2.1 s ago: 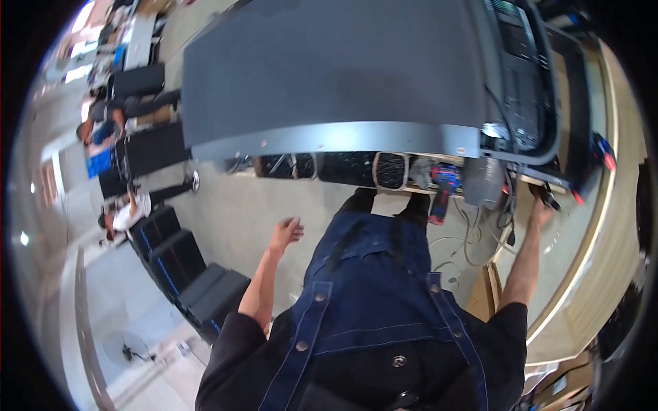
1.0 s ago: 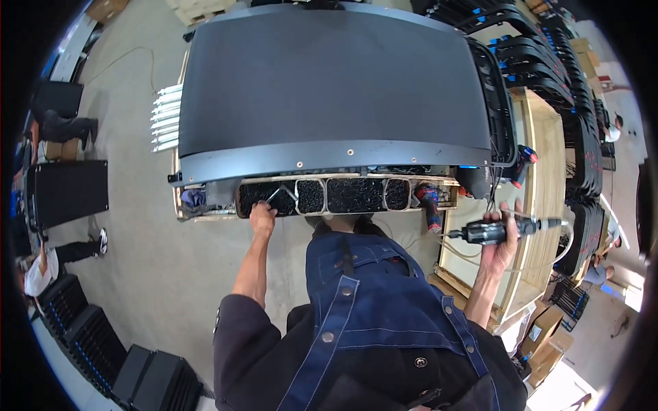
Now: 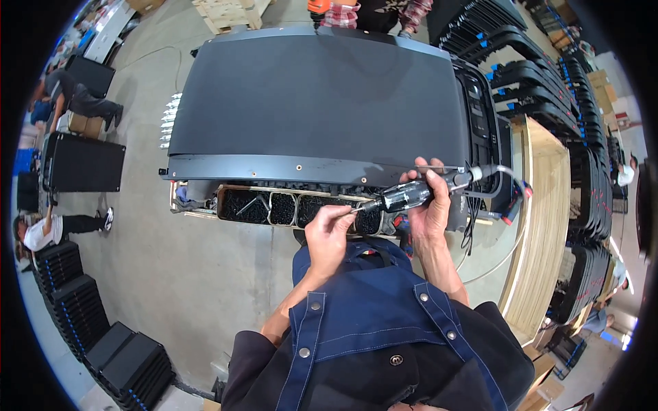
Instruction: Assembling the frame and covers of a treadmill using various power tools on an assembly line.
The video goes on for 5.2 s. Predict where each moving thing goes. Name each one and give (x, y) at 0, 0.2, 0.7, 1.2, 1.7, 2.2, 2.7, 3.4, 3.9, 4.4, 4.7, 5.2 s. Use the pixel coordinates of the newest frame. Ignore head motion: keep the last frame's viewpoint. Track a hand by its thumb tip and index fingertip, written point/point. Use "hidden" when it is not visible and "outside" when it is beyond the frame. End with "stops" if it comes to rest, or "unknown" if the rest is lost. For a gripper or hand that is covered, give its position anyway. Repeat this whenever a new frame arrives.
black pneumatic screwdriver: (413, 194) (405, 187) (310, 136) (268, 135) (303, 144) (302, 148) (302, 148) (302, 148) (302, 148) (302, 148) (302, 148) (304, 136)
L-shaped metal socket wrench: (254, 201) (254, 201) (254, 201) (254, 201) (254, 201) (259, 227) (266, 254) (303, 271) (310, 265) (317, 260) (305, 252) (313, 211)
left hand: (349, 215)/(347, 208) (339, 204)/(341, 201) (303, 164)/(318, 168) (336, 178)/(338, 188) (333, 188)/(322, 187) (257, 207)/(255, 203) (266, 244)/(268, 228) (288, 230)/(295, 232) (306, 232)/(303, 223) (308, 217)/(305, 208) (312, 212)/(311, 206) (317, 166)/(324, 169)
right hand: (429, 175)/(432, 160) (416, 168)/(421, 155) (293, 149)/(299, 118) (275, 165)/(265, 145) (295, 160)/(300, 124) (287, 220)/(288, 212) (293, 214)/(292, 212) (305, 232)/(302, 224) (319, 229)/(320, 222) (318, 213)/(318, 210) (321, 215)/(317, 210) (287, 164)/(300, 123)

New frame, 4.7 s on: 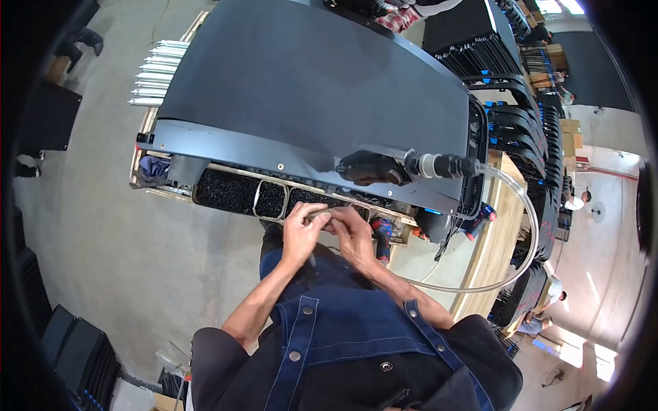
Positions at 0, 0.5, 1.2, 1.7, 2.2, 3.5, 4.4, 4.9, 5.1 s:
black pneumatic screwdriver: (389, 167) (388, 151) (383, 160) (379, 163) (377, 154) (476, 289) (441, 237) stops
L-shaped metal socket wrench: (311, 257) (314, 208) (315, 207) (320, 207) (349, 199) hidden (235, 197) stops
left hand: (326, 215)/(323, 208) (328, 164)/(333, 168) (328, 171)/(326, 169) (332, 170)/(330, 166) (317, 162)/(322, 159) (301, 173)/(305, 168) (269, 162)/(275, 187) (303, 236)/(300, 241) (312, 259)/(305, 262)
right hand: (334, 220)/(330, 213) (351, 172)/(369, 129) (353, 180)/(368, 148) (351, 181)/(362, 151) (352, 178)/(358, 131) (478, 276)/(477, 282) (434, 251)/(434, 249) (410, 242)/(415, 237) (404, 233)/(413, 228)

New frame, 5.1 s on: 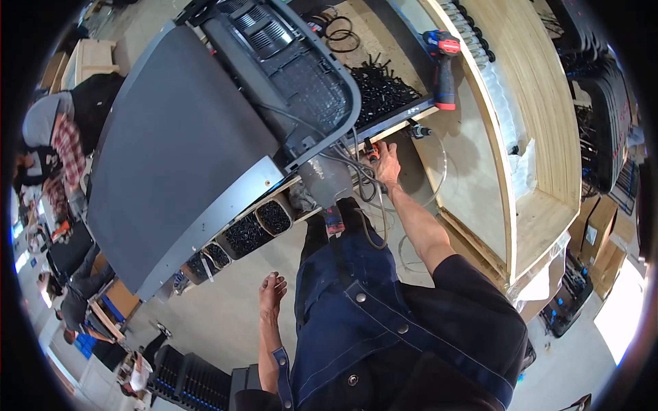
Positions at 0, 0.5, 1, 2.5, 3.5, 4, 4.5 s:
orange pneumatic screwdriver: (371, 152) (428, 216) (443, 328) (235, 351) (230, 321) (174, 256) (190, 242)
left hand: (271, 274)/(277, 274) (254, 258)/(257, 257) (267, 231)/(252, 222) (241, 283)/(248, 275) (267, 178)/(285, 181) (278, 202)/(295, 211) (260, 240)/(290, 239)
right hand: (367, 159)/(378, 142) (433, 209)/(440, 202) (500, 340)/(477, 299) (262, 321)/(262, 293) (257, 245)/(260, 202) (210, 232)/(192, 207) (216, 218)/(201, 195)

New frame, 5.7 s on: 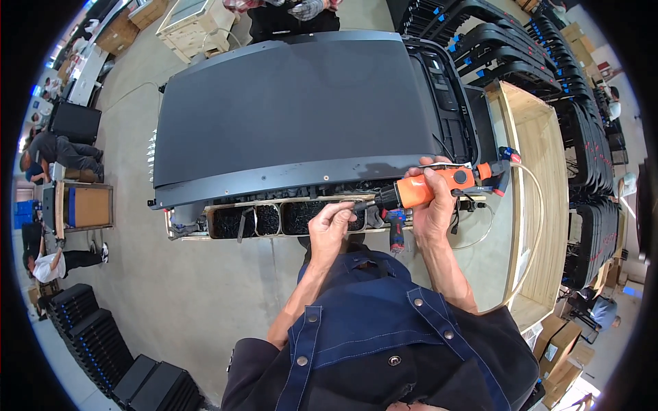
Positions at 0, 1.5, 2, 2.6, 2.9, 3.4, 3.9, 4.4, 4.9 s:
orange pneumatic screwdriver: (432, 186) (339, 147) (308, 152) (225, 167) (195, 179) (194, 176) (200, 165) (183, 167) (171, 172)
left hand: (348, 209)/(352, 203) (298, 202)/(311, 206) (261, 205)/(273, 201) (234, 189)/(243, 194) (240, 184)/(247, 192) (250, 224)/(253, 215) (216, 219)/(232, 212) (210, 221)/(219, 214) (192, 228)/(198, 220)
right hand: (428, 173)/(436, 157) (311, 161)/(313, 134) (297, 156)/(303, 123) (214, 173)/(215, 147) (192, 188)/(182, 166) (191, 187)/(181, 169) (193, 183)/(184, 164) (179, 188)/(169, 164) (166, 175)/(166, 148)

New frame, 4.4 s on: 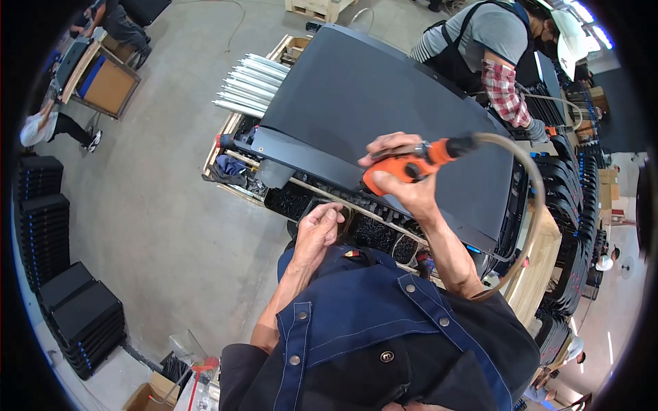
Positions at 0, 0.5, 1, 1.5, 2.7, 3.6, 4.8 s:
orange pneumatic screwdriver: (406, 167) (399, 165) (331, 126) (259, 119) (449, 325) (454, 278) hidden
steel roller with black pulley: hidden hidden hidden hidden hidden (515, 293) (489, 270)
left hand: (332, 210)/(340, 206) (311, 208)/(318, 201) (280, 174)/(287, 173) (275, 153)/(286, 154) (355, 234)/(357, 232) (353, 259)/(347, 259) (515, 267)/(515, 261)
right hand: (375, 178)/(385, 148) (393, 164)/(400, 134) (315, 120)/(334, 99) (238, 132)/(245, 106) (449, 313)/(452, 318) (450, 273)/(451, 272) (467, 262)/(463, 264)

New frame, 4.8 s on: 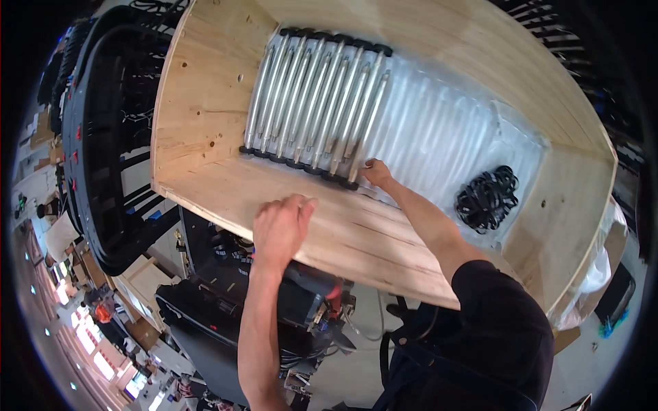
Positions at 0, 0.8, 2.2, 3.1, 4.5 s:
steel roller with black pulley: (370, 125) (357, 348) (248, 409) outside (161, 336)
black rubber drive belt: hidden hidden (236, 330) (288, 385) (148, 308)
left hand: (309, 209)/(298, 200) (391, 290)/(403, 294) (270, 370)/(271, 350) (280, 402)/(270, 377) (177, 334)/(174, 337)
right hand: (358, 170)/(364, 170) (461, 333)/(449, 276) (227, 324)/(225, 315) (289, 388)/(280, 379) (150, 320)/(156, 304)

